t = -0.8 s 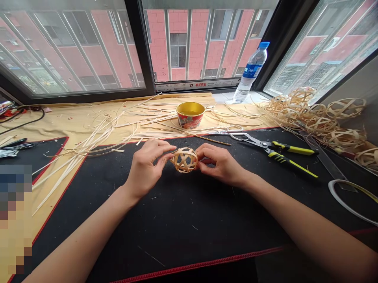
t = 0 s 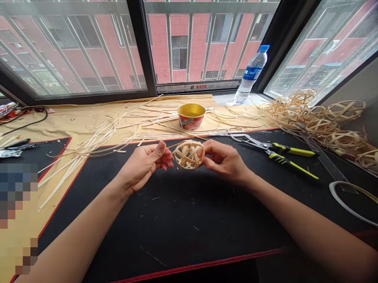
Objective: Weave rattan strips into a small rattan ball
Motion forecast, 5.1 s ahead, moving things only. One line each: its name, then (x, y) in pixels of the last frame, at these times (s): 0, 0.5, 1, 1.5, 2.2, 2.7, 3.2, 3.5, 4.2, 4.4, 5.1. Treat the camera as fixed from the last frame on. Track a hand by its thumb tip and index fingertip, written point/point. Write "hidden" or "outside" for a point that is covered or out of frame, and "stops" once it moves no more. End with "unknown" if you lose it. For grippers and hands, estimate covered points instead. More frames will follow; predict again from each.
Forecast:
small woven rattan ball: (189, 155) (190, 154) (187, 150) (184, 156) (187, 154) (187, 158) (185, 160) (186, 162) (190, 158) (190, 159) (192, 153)
left hand: (171, 142)/(170, 156) (179, 152)/(178, 159) (178, 151)/(176, 151) (177, 154)/(175, 158) (181, 158)/(182, 154) (183, 161)/(184, 161) (187, 160)/(186, 164) (189, 161)/(188, 165) (187, 156)/(185, 160) (185, 153)/(186, 153) (187, 157)/(180, 158)
right hand: (200, 159)/(200, 160) (201, 158)/(201, 160) (196, 162)/(195, 162) (193, 168)/(191, 170) (191, 165)/(191, 166) (196, 161)/(194, 151) (192, 164)/(190, 160) (189, 165)/(193, 161) (201, 148)/(199, 147) (201, 152)/(197, 150) (194, 168)/(194, 157)

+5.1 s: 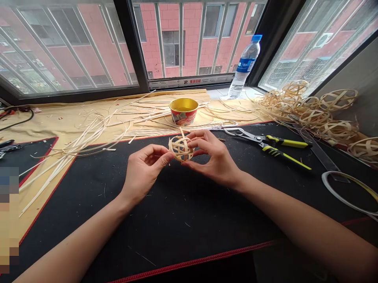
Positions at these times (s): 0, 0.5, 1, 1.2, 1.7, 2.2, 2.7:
small woven rattan ball: (181, 149) (181, 147) (179, 160) (180, 162) (180, 165) stops
left hand: (175, 153)/(169, 154) (176, 154)/(171, 148) (170, 154)/(170, 149) (171, 158)/(175, 151) (171, 158)/(177, 154) stops
right hand: (184, 164)/(184, 152) (186, 162)/(185, 158) (189, 148)/(185, 145) (188, 152)/(182, 150) (187, 155)/(183, 155) stops

